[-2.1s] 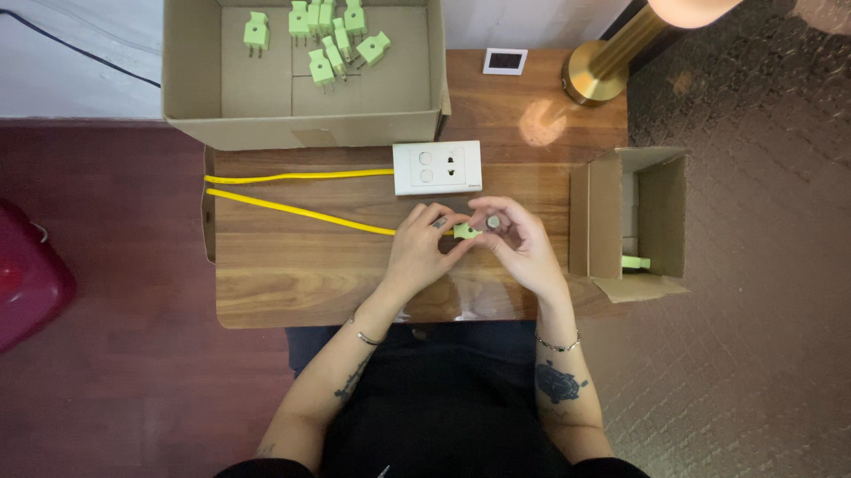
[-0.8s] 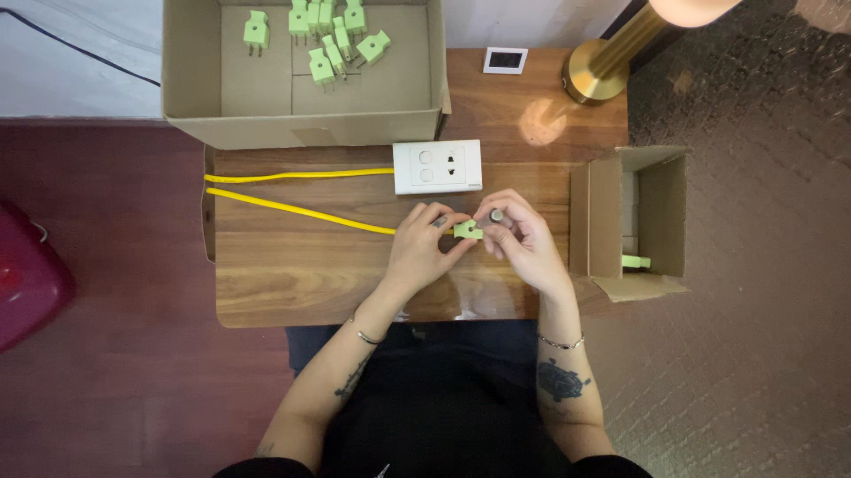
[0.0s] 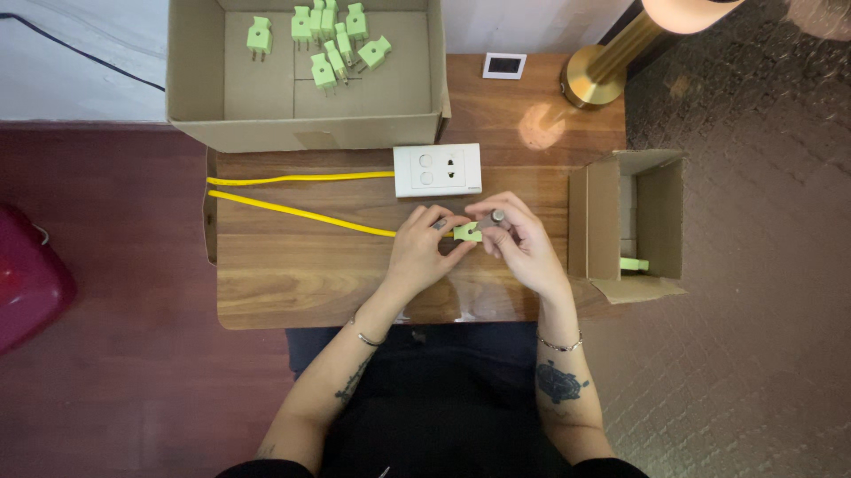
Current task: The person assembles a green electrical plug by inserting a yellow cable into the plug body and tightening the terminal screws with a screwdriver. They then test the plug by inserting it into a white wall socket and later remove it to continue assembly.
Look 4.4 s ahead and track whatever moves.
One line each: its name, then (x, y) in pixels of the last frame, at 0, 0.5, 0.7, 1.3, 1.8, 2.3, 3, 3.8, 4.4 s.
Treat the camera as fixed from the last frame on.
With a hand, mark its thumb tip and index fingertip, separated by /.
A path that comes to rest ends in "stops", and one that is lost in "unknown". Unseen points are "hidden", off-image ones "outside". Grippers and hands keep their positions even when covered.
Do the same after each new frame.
clear-handled screwdriver: (491, 220) (486, 228) (489, 222) (492, 221) (523, 221) (518, 203) (518, 194) stops
left hand: (473, 244)/(467, 226) (473, 246)/(467, 226) (472, 246)/(466, 226) (471, 247)/(466, 225) (474, 245)/(467, 227) (473, 244)/(469, 225) (469, 248)/(469, 225) (462, 260)/(465, 238) (443, 252)/(445, 248)
right hand: (486, 224)/(472, 210) (469, 235)/(481, 221) (485, 227)/(473, 217) (484, 225)/(478, 214) (520, 216)/(523, 205) (515, 215)/(520, 215) (498, 238)/(492, 230) (471, 258)/(473, 235) (474, 260)/(472, 236)

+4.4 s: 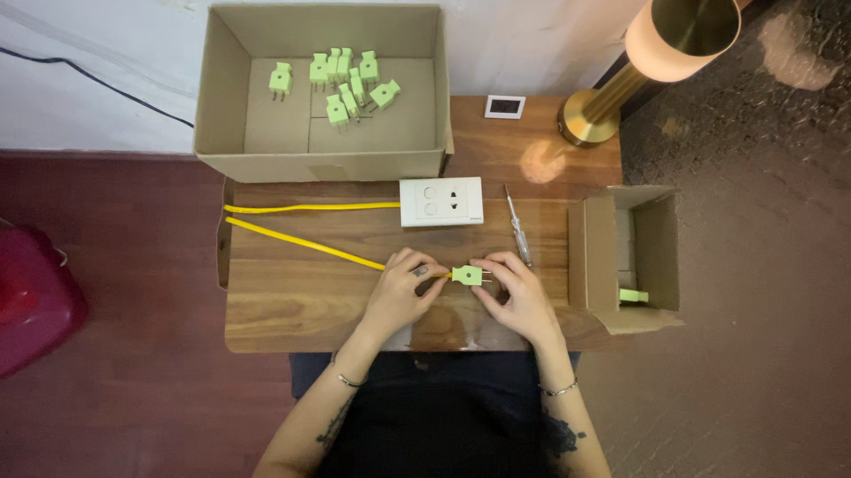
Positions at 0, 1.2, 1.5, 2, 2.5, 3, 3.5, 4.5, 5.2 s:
green plug cover: (468, 275) (475, 256) (479, 252) (487, 243) stops
right hand: (474, 289)/(472, 265) (491, 264)/(485, 257) (493, 264)/(489, 258) (499, 259)/(494, 255) (488, 275)/(486, 274) (489, 273)/(487, 275) (500, 264)/(497, 262) (488, 284)/(487, 285) (495, 276)/(491, 269)

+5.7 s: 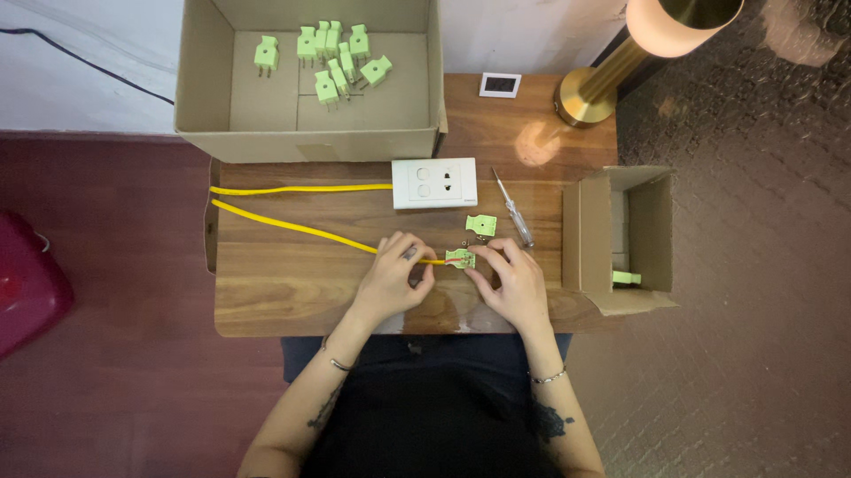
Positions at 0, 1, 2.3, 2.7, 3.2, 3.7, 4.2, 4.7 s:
left hand: (428, 270)/(432, 262) (421, 222)/(425, 218) (457, 269)/(457, 247) stops
right hand: (468, 271)/(470, 250) (469, 270)/(470, 249) (489, 254)/(487, 250) (488, 252)/(488, 251) (476, 264)/(475, 262) (478, 262)/(478, 260) (493, 248)/(493, 245) (481, 255)/(481, 256)

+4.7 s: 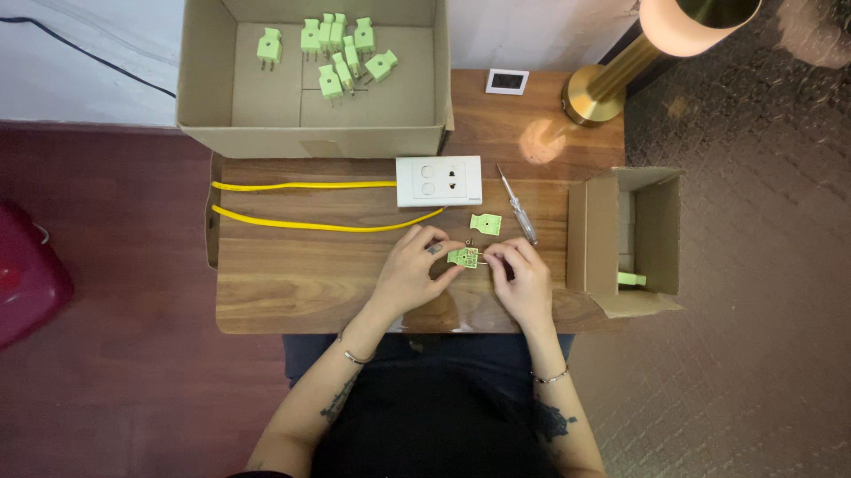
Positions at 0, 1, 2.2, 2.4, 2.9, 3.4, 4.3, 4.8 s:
green plug cover: (485, 223) (483, 226) (490, 226) (490, 227) (468, 255) stops
right hand: (486, 255)/(485, 255) (488, 239)/(487, 225) (488, 242)/(497, 217) (488, 244)/(496, 221) (468, 269)/(471, 244) (467, 270)/(468, 247) (477, 267)/(476, 258) (473, 270)/(474, 263)

